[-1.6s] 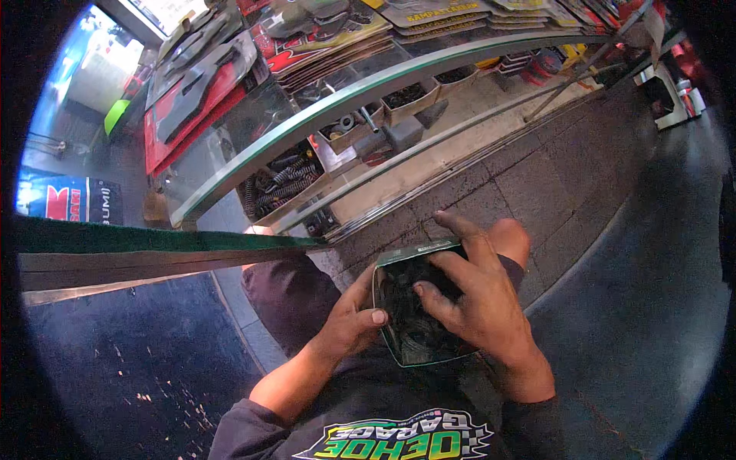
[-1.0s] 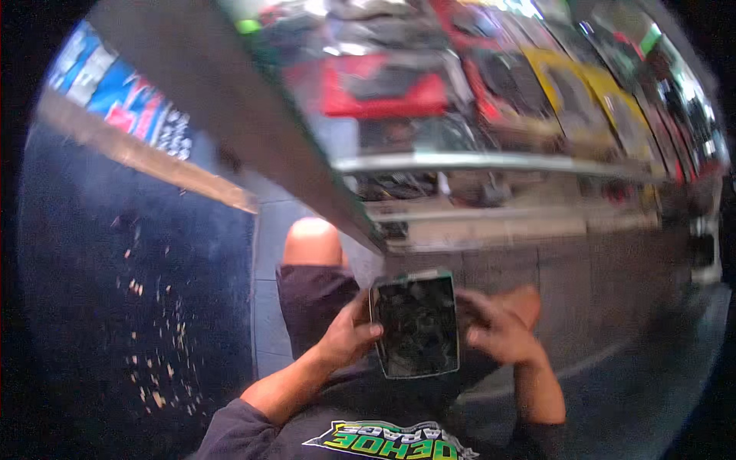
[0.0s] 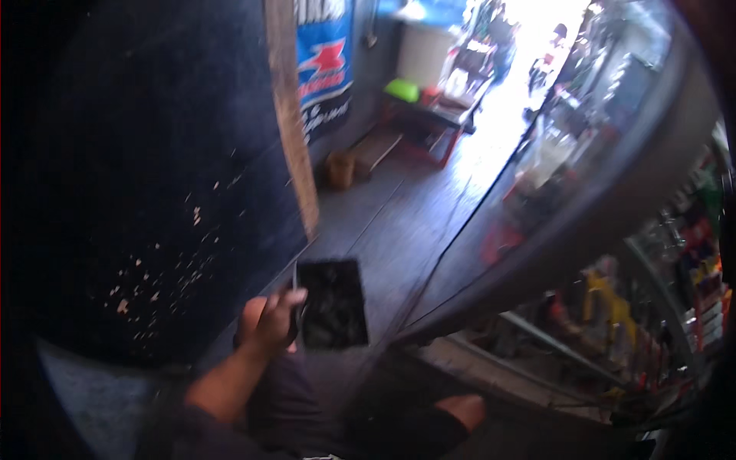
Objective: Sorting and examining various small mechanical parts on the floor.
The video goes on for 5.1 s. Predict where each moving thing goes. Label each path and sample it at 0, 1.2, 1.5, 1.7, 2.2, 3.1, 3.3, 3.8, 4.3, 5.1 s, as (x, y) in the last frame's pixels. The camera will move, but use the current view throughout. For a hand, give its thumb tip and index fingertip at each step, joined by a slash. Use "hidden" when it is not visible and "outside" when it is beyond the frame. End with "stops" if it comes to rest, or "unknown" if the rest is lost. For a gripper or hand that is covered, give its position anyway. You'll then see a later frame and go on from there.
small open green cardboard box: (331, 304) (327, 331) (332, 330) (326, 330) (337, 323) (363, 295) stops
left hand: (301, 294)/(311, 282) (314, 324)/(310, 308) (325, 328)/(325, 306) (317, 329)/(319, 309) (307, 315)/(311, 303) (320, 320)/(319, 302) (319, 322)/(319, 306) (303, 321)/(303, 313) (323, 344)/(327, 333) (297, 343)/(296, 339)
right hand: (543, 221)/(527, 206) (330, 344)/(335, 344) (322, 344)/(345, 340) (316, 347)/(336, 341) (336, 349)/(346, 335) (357, 327)/(372, 322) (322, 350)/(331, 334) (320, 364)/(330, 360) (343, 365)/(346, 364) (340, 355)/(348, 352)

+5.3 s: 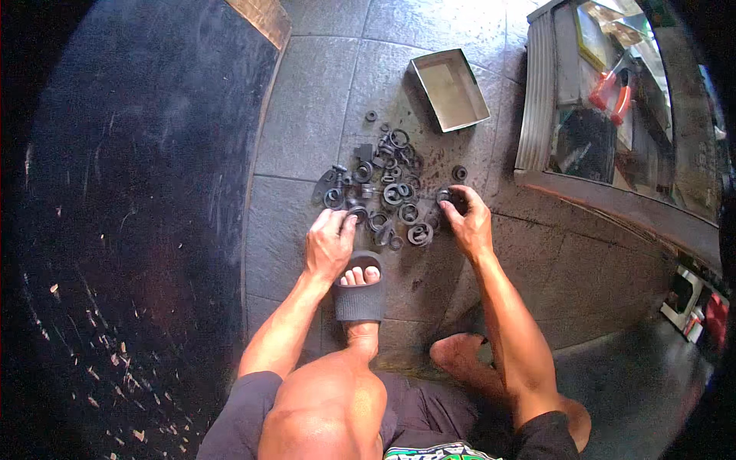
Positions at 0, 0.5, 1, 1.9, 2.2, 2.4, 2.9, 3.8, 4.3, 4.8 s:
small black rubber seal: hidden hidden hidden hidden hidden hidden (362, 216) (366, 238) (379, 256) hidden
small dark round seal: hidden hidden hidden hidden hidden hidden (387, 224) (389, 243) (388, 259) hidden
left hand: (350, 218)/(348, 215) (317, 235)/(318, 238) (316, 236)/(305, 227) (349, 223)/(343, 202) (353, 215)/(348, 203) (354, 205)/(351, 196) (347, 216)/(357, 216) (352, 235)/(365, 240) (371, 253)/(379, 257) (355, 243)/(359, 242)
right hand: (442, 203)/(451, 191) (461, 230)/(469, 215) (431, 231)/(437, 217) (402, 246)/(401, 236) (400, 250)/(399, 239) (404, 250)/(402, 236) (395, 227)/(393, 215) (392, 246)/(389, 236) (382, 270)/(385, 245) (461, 181)/(473, 168)

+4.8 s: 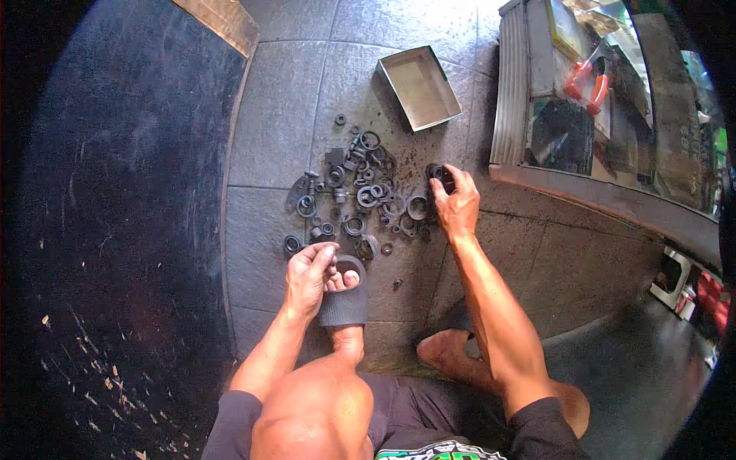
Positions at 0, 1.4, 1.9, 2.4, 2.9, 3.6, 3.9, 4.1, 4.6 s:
left hand: (330, 248)/(335, 247) (297, 216)/(288, 210) (284, 224)/(277, 222) (301, 219)/(301, 217) (308, 234)/(320, 231) (326, 239)/(333, 235) (320, 238)/(325, 235) (320, 236)/(326, 234) (315, 232)/(323, 230)
right hand: (434, 179)/(445, 164) (390, 253)/(389, 228) (379, 247)/(381, 224) (383, 250)/(384, 230) (338, 248)/(339, 221) (409, 200)/(425, 186) (431, 178)/(446, 165) stops

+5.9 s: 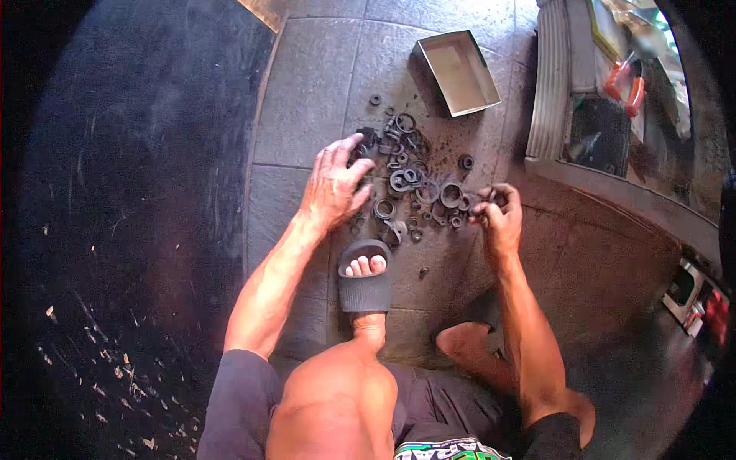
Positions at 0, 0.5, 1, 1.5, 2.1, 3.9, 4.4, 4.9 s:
left hand: (370, 187)/(374, 164) (365, 217)/(374, 197) (349, 209)/(345, 202) (350, 225)/(343, 215) (374, 213)/(369, 199) (400, 201)/(400, 177) (337, 175)/(332, 163) (388, 155)/(387, 123)
right hand: (485, 197)/(494, 184) (406, 249)/(414, 230) (401, 240)/(414, 226) (394, 197)/(415, 176) (419, 204)/(424, 200) unknown

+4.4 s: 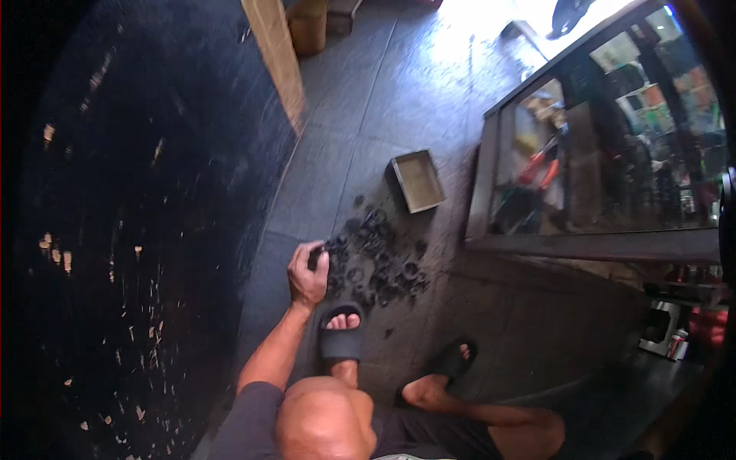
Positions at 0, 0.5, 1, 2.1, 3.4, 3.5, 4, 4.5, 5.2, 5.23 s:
left hand: (326, 253)/(323, 244) (361, 244)/(362, 220) (368, 261)/(373, 242) (360, 273)/(365, 267) (301, 309)/(296, 304) (301, 311)/(295, 306) (331, 301)/(324, 279) (334, 290)/(326, 272) (348, 282)/(344, 275) (349, 282)/(345, 275)
right hand: (535, 188)/(538, 162) (460, 334)/(458, 315) (420, 298)/(427, 288) (417, 300)/(421, 292) (382, 294)/(389, 291) (384, 301)/(391, 298) (386, 307)/(392, 300) stops

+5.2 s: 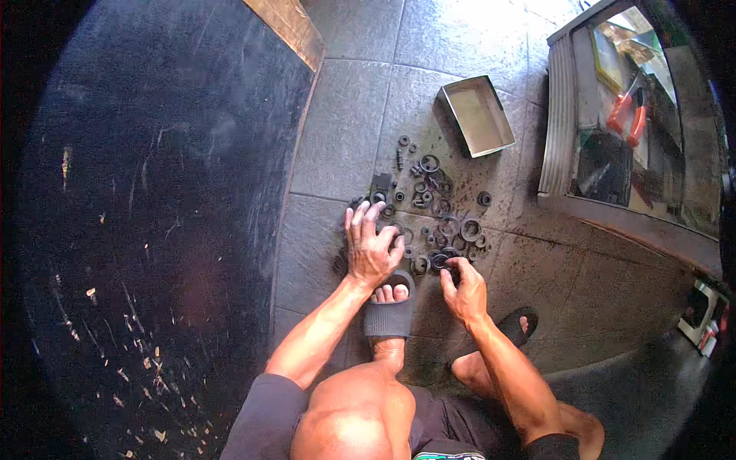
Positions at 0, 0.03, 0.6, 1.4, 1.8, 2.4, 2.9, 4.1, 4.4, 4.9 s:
thick black rubber ring: (378, 198) (378, 198) (378, 201) (357, 209) (345, 205) (338, 195) stops
left hand: (398, 237)/(393, 229) (398, 238)/(393, 230) (383, 211)/(370, 190) (363, 218)/(342, 201) (351, 213)/(330, 195) (344, 204)/(326, 177) (370, 259)/(364, 232) (362, 251)/(354, 235) (396, 264)/(395, 247) (377, 258)/(375, 244)
right hand: (444, 270)/(449, 262) (444, 270)/(449, 262) (443, 240)/(450, 227) (433, 190)/(445, 171) (446, 217)/(449, 205) (483, 251)/(489, 242) (460, 260)/(465, 250) (440, 268)/(456, 248) (444, 270)/(455, 256) (467, 270)/(466, 272)

